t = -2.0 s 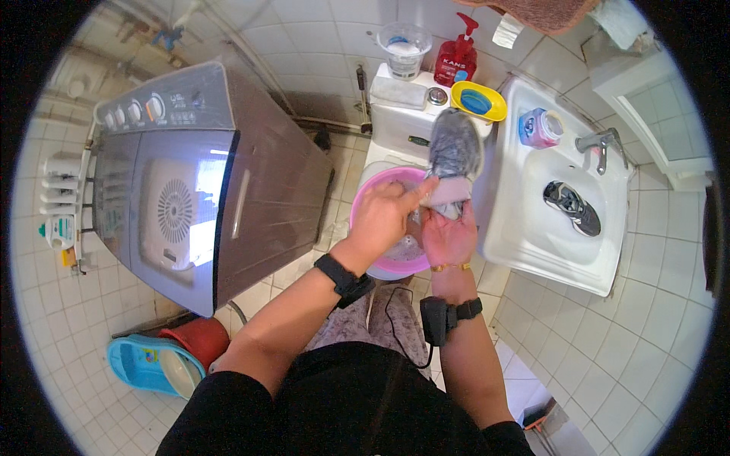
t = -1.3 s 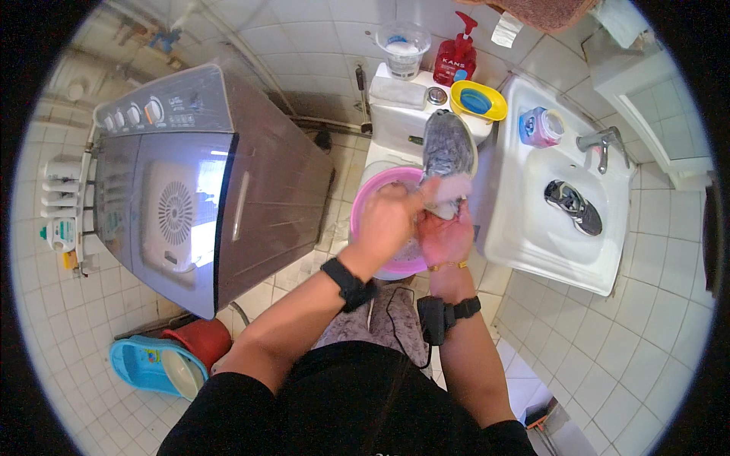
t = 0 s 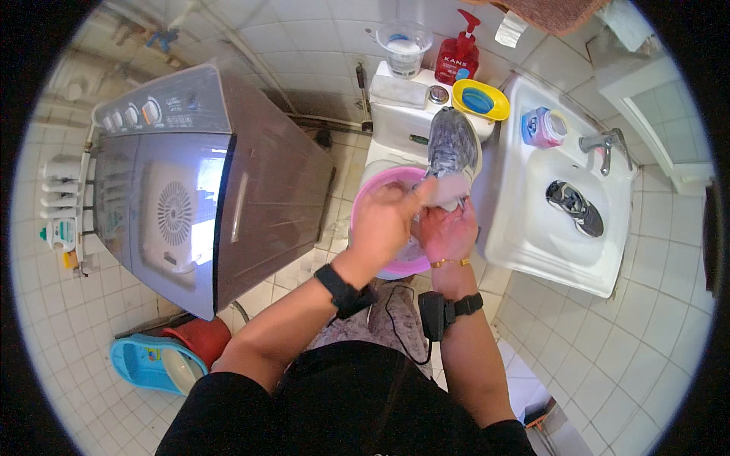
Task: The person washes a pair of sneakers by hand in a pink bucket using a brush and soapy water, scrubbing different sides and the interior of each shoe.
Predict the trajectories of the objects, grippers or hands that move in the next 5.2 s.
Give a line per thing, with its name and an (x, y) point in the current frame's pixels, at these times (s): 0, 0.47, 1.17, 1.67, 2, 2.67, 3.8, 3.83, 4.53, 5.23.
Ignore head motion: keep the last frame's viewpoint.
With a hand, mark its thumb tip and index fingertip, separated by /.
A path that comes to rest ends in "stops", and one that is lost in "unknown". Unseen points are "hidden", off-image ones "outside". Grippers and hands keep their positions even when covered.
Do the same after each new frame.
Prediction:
gray sneaker with white stripes: (453, 157) (448, 160) (451, 160) (443, 161) (441, 167) (436, 160) (428, 175) (428, 180) (426, 167) (439, 183)
pink scrub brush: (443, 190) (446, 205) (440, 196) (418, 196) (426, 200) (431, 184) (415, 153) (422, 164) (427, 186) (435, 162)
left hand: (407, 206)/(425, 178) (412, 220)/(435, 195) (411, 210)/(430, 184) (394, 208)/(408, 180) (403, 215)/(415, 187) (405, 206)/(415, 173) (392, 177)/(403, 146) (395, 186)/(409, 156) (404, 205)/(416, 173) (413, 182)/(420, 149)
right hand: (464, 199)/(451, 182) (460, 195)/(447, 184) (468, 198)/(455, 183) (464, 195)/(444, 183) (446, 194)/(445, 185) (450, 197)/(442, 186) (441, 196)/(434, 188) stops

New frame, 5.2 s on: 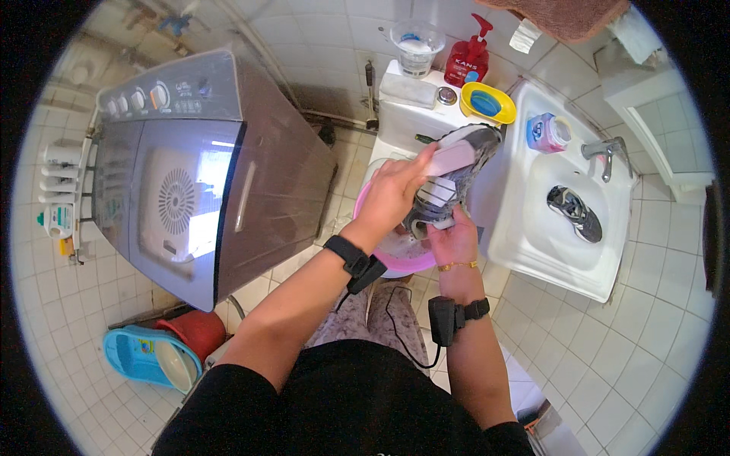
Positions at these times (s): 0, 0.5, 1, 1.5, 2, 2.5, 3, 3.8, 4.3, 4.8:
gray sneaker with white stripes: (448, 181) (448, 187) (452, 185) (455, 185) (463, 186) (466, 173) (452, 177) (439, 186) (431, 186) (429, 193)
pink scrub brush: (447, 160) (450, 144) (417, 170) (406, 192) (427, 173) (449, 191) (436, 199) (448, 211) (455, 180) (429, 131)
left hand: (424, 178)/(433, 146) (432, 158)/(438, 125) (410, 186)/(415, 154) (397, 203)/(406, 174) (394, 196)/(405, 168) (425, 214)/(424, 176) (420, 217)/(416, 206) (431, 217)/(434, 203) (424, 184)/(432, 173) (424, 165)/(425, 165)
right hand: (453, 199)/(445, 189) (445, 206)/(437, 193) (451, 209)/(443, 195) (455, 207)/(445, 193) (466, 204)/(458, 190) (470, 202)/(462, 190) (464, 207)/(453, 193) (456, 209)/(445, 199) (462, 210)/(451, 204) (457, 197)/(430, 186)

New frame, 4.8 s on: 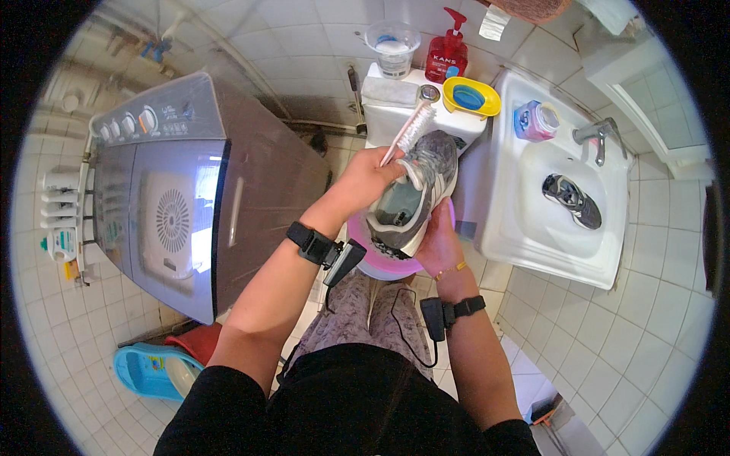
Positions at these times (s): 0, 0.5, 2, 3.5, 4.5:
gray sneaker with white stripes: (413, 194) (420, 199) (422, 193) (459, 185) (454, 192)
pink scrub brush: (406, 132) (388, 160) (391, 191) (416, 209) (405, 210)
left hand: (404, 167)/(406, 166) (379, 183)/(371, 169) (383, 201)/(400, 190) (405, 214)/(414, 207) (401, 208)/(407, 200)
right hand: (442, 196)/(415, 187) (439, 195)/(426, 189) (430, 199)/(437, 183) (449, 197)/(465, 180) (438, 219)/(452, 191)

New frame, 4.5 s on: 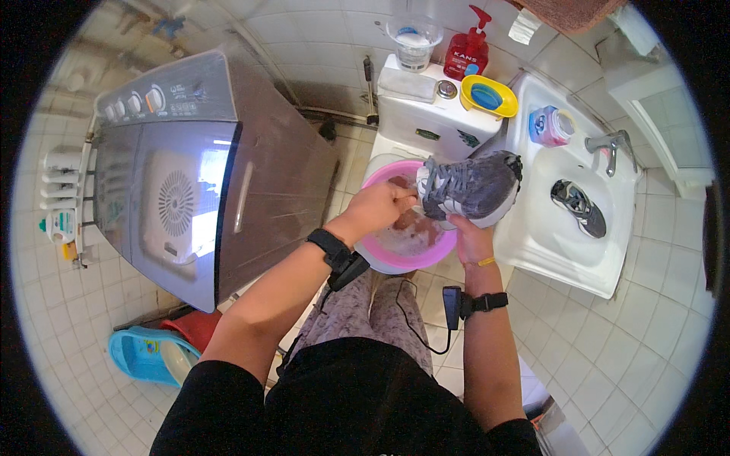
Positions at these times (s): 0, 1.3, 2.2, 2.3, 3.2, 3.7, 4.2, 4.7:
gray sneaker with white stripes: (468, 190) (462, 191) (471, 190) (462, 192) (473, 203) (469, 200) (440, 195) (415, 208)
pink scrub brush: (417, 205) (409, 194) (417, 210) (408, 205) (420, 213) (419, 216) (398, 211) (386, 217)
left hand: (414, 203)/(420, 195) (402, 199)/(395, 194) (416, 211)/(399, 220) (408, 205)/(391, 205) (418, 215)/(401, 212) (418, 222)/(407, 231) (393, 216)/(378, 215) (383, 223)/(370, 228)
right hand: (450, 217)/(465, 190) (448, 219)/(464, 186) (454, 222)/(467, 191) (451, 224)/(464, 192) (461, 231)/(472, 202) (455, 230)/(465, 201) (432, 223)/(452, 194) (410, 231)/(431, 202)

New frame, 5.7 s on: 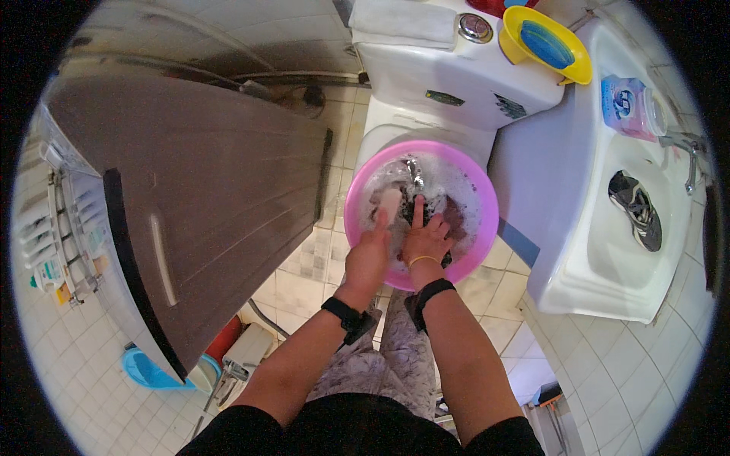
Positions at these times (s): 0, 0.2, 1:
gray sneaker with white stripes: (421, 210) (415, 204) (412, 196)
pink scrub brush: (388, 207) (398, 188) (422, 212)
left hand: (384, 242)/(382, 213) (388, 215)/(401, 185) (415, 235)/(427, 212)
right hand: (415, 235)/(422, 197) (409, 233)/(424, 199) (416, 247)/(443, 216)

